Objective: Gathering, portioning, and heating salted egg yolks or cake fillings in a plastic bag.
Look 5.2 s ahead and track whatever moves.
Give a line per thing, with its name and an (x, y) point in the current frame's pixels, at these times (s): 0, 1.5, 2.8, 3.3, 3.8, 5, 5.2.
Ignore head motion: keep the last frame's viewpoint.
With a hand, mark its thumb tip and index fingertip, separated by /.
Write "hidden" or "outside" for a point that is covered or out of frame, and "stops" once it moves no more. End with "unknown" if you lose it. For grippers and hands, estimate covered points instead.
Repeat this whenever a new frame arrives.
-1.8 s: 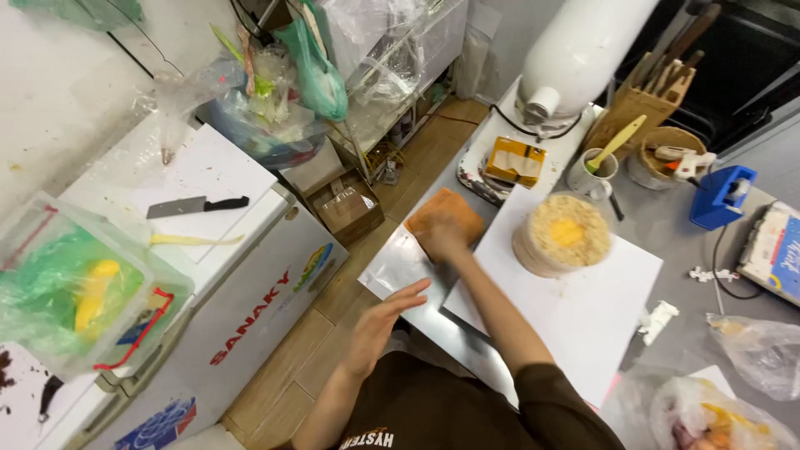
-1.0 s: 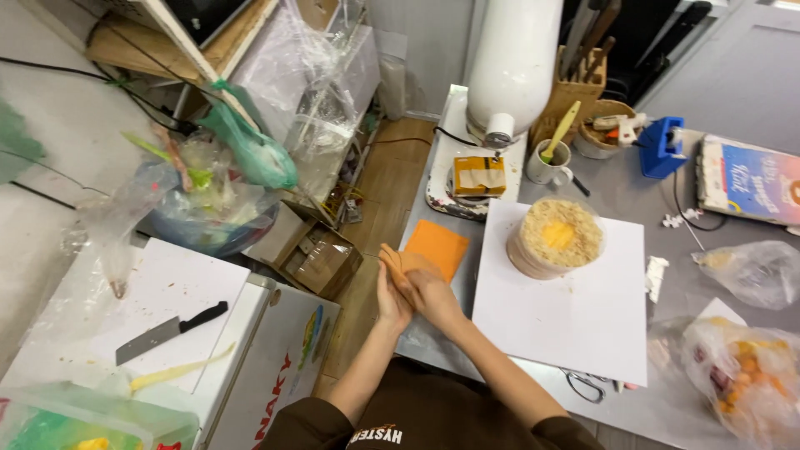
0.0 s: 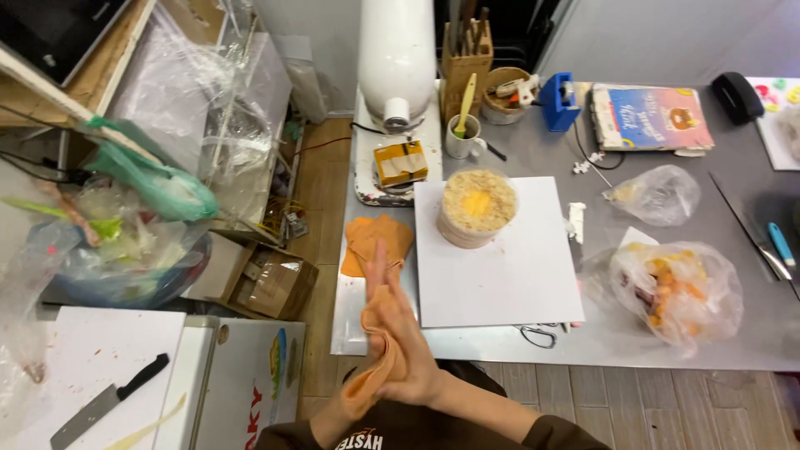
orange wiping cloth: (379, 350) (477, 261) (477, 352) (527, 287) (524, 358) (528, 294) (468, 304)
square white cake board: (495, 250) (482, 239) (509, 274) (511, 266) (494, 260) (489, 277) (490, 276)
round cake with crumb topping: (476, 206) (476, 206) (488, 245) (492, 267) (522, 289) (516, 233) (503, 227)
left hand: (389, 330)/(394, 329) (428, 261)/(401, 246) (451, 345)/(437, 318) (452, 325)/(422, 285) (495, 388)/(478, 337) (473, 373)/(435, 323) (481, 389)/(448, 334)
right hand: (375, 386)/(379, 299) (482, 278)/(471, 264) (489, 363)/(479, 345) (530, 295)/(520, 274) (530, 368)/(523, 349) (526, 302)/(527, 286) (461, 316)/(457, 306)

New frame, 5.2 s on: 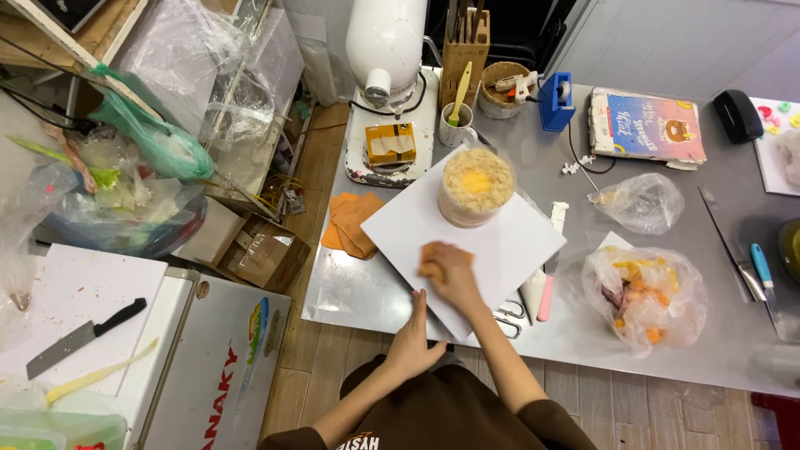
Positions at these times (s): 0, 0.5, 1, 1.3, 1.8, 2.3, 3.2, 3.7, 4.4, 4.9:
orange wiping cloth: (438, 260) (515, 236) (480, 239) (462, 307) (451, 311) (518, 286) (521, 320) (491, 321) (456, 291) (417, 288)
square white cake board: (462, 240) (459, 233) (458, 230) (458, 234) (483, 232) (490, 227) (476, 232) (463, 232) (473, 238) (469, 228)
round cake with crumb topping: (475, 186) (433, 195) (428, 195) (428, 195) (455, 198) (473, 232) (507, 248) (515, 213) (474, 189) (440, 194)
left hand: (444, 342)/(417, 289) (418, 299)/(393, 266) (416, 299)/(388, 265) (410, 297)/(386, 264) (438, 309)/(416, 271) (425, 307)/(422, 276) (443, 324)/(458, 280) (438, 318)/(448, 281) (412, 306)/(409, 282) (421, 331)/(415, 327)
right hand: (430, 271)/(427, 261) (531, 237)/(524, 225) (485, 246)/(470, 242) (466, 316)/(457, 319) (463, 321)/(454, 300) (517, 285)/(515, 279) (526, 319)/(524, 306) (494, 328)/(486, 311) (460, 298)/(447, 285) (417, 296)/(405, 285)

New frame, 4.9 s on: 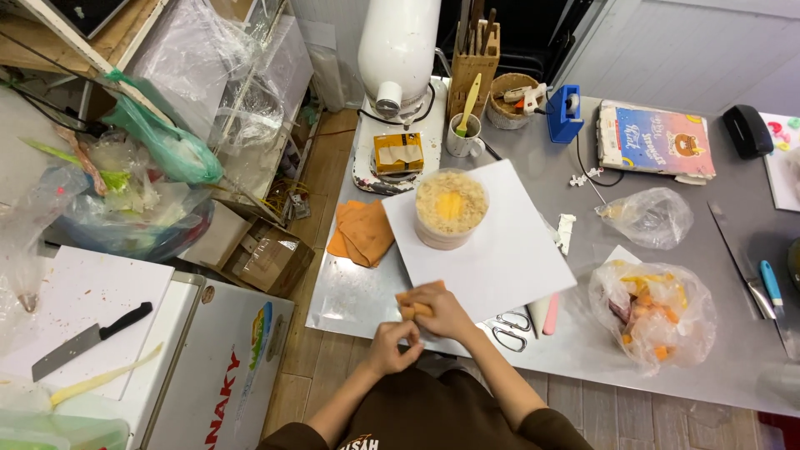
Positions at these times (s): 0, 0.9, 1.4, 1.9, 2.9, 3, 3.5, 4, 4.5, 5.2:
orange wiping cloth: (419, 301) (466, 287) (431, 256) (428, 256) (468, 325) (484, 297) (469, 233) (402, 299) (353, 343) (495, 239)
square white cake board: (476, 244) (459, 230) (433, 220) (433, 220) (441, 228) (444, 230) (447, 241) (424, 246) stops
round cake with crumb topping: (449, 207) (425, 221) (391, 209) (389, 209) (394, 227) stops
left hand: (421, 346)/(415, 341) (409, 298)/(399, 283) (362, 241)/(350, 208) (347, 241)/(348, 209) (370, 258)/(360, 236) (368, 257)/(359, 235) (370, 265)/(361, 240) (363, 310)/(347, 266) (331, 318)/(357, 307) (371, 326)/(368, 305)
right hand: (418, 310)/(407, 298) (459, 306)/(457, 302) (442, 252)/(444, 202) (433, 252)/(432, 201) (477, 322)/(458, 305) (482, 307)/(477, 305) (475, 244)/(459, 237) (414, 307)/(406, 292) (366, 366)/(378, 291) (511, 226)/(511, 213)

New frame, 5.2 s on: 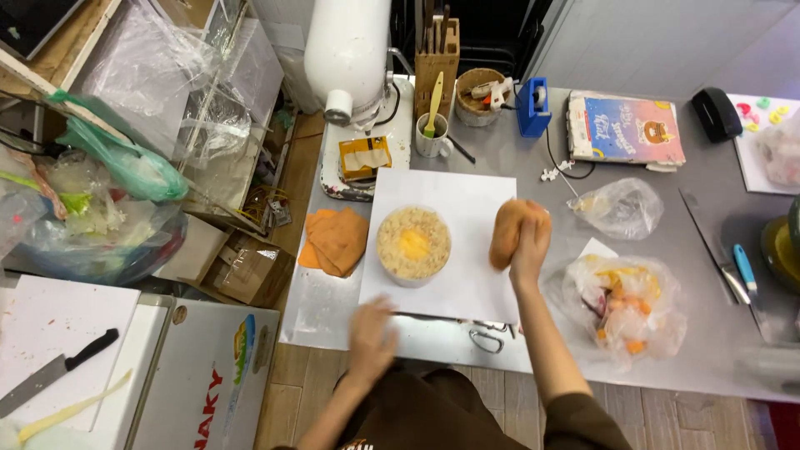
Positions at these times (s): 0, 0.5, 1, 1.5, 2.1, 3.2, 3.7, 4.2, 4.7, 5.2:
orange wiping cloth: (514, 231) (431, 170) (467, 276) (415, 332) (428, 369) (565, 329) (566, 249) (570, 225) (556, 227) (556, 227)
square white cake board: (440, 244) (439, 227) (427, 219) (432, 224) (445, 279) (420, 297) (434, 272) (453, 245) (444, 238) (442, 237)
round cake with crumb topping: (414, 246) (414, 246) (414, 246) (413, 239) (485, 291) (431, 244) (403, 236) (416, 217) (416, 243) (416, 227)
left hand: (396, 328)/(391, 307) (361, 250)/(365, 252) (355, 244)/(360, 244) (364, 270)/(366, 262) (425, 373)/(408, 341) (413, 385)/(399, 325) (401, 338)/(398, 307) (404, 305)/(398, 282) (409, 293)/(390, 276) (391, 273)/(359, 231)
right hand: (530, 217)/(528, 203) (412, 179)/(412, 170) (444, 287)/(439, 273) (415, 324)/(413, 308) (434, 365)/(438, 356) (586, 322)/(587, 314) (574, 237)/(575, 226) (539, 239)/(548, 219) (501, 273)/(518, 246) (447, 261)/(455, 221)

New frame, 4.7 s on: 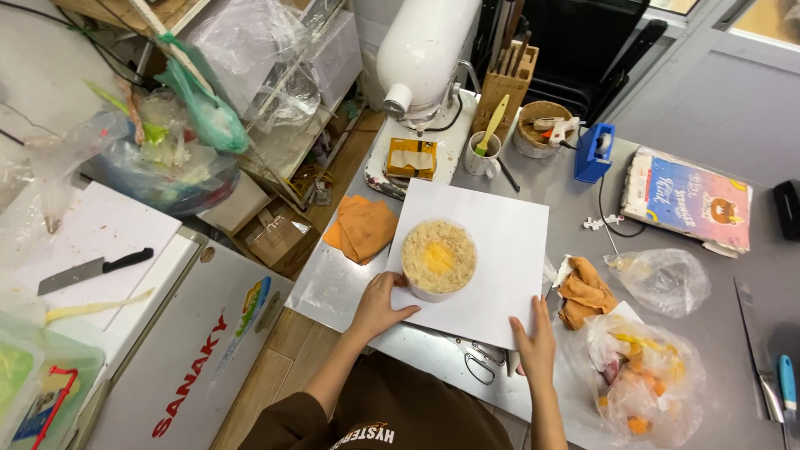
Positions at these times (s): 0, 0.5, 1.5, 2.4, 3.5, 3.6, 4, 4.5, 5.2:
square white cake board: (468, 262) (368, 258) stops
round cake with crumb topping: (438, 260) (443, 245) (439, 249) (373, 299) stops
clear plastic box with green bag of yellow fruit: (40, 378) (40, 378) (40, 378) (40, 378) (40, 378) outside outside outside outside
left hand: (416, 306)/(403, 284) (405, 281)/(388, 231) (439, 296)/(401, 229) (330, 303)/(329, 304) outside outside outside outside (280, 428)/(314, 400)
right hand: (512, 318)/(537, 297) (463, 287)/(482, 252) (447, 290)/(477, 243) (424, 358)/(425, 342) (98, 413)/(113, 402) (81, 402)/(118, 409) (32, 402)/(63, 402) outside/(21, 388) outside

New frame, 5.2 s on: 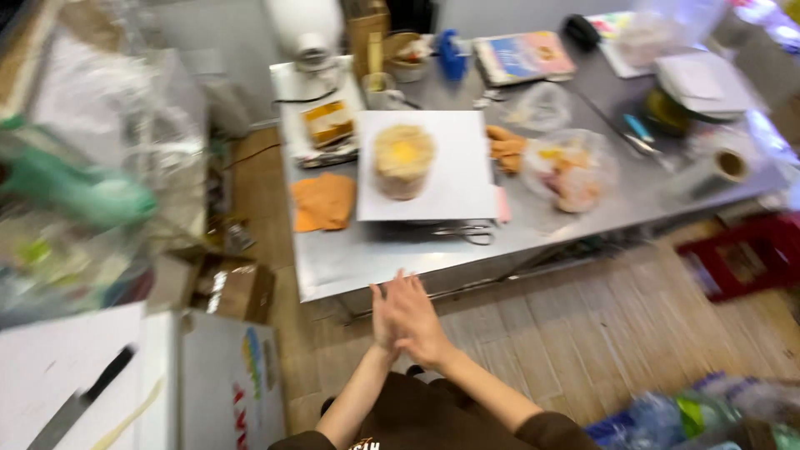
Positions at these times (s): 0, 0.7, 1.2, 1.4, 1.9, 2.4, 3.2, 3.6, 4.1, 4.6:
clear plastic bag of salted egg yolks: (569, 169) (554, 120) (522, 167) (532, 153) (511, 143) (509, 143) (474, 161) hidden hidden hidden
left hand: (376, 290)/(383, 270) (477, 185)/(485, 183) (507, 174)/(509, 166) (500, 155)/(527, 121) (540, 207)/(540, 172) (486, 169)/(487, 162) (417, 202)/(403, 175) (293, 354)/(266, 353) outside outside
right hand: (399, 343)/(380, 301) (535, 146)/(533, 128) (538, 196)/(539, 184) (550, 195)/(568, 170) (541, 186)/(553, 178) (531, 190)/(536, 152) (468, 166)/(476, 141) (309, 331)/(281, 319) outside outside

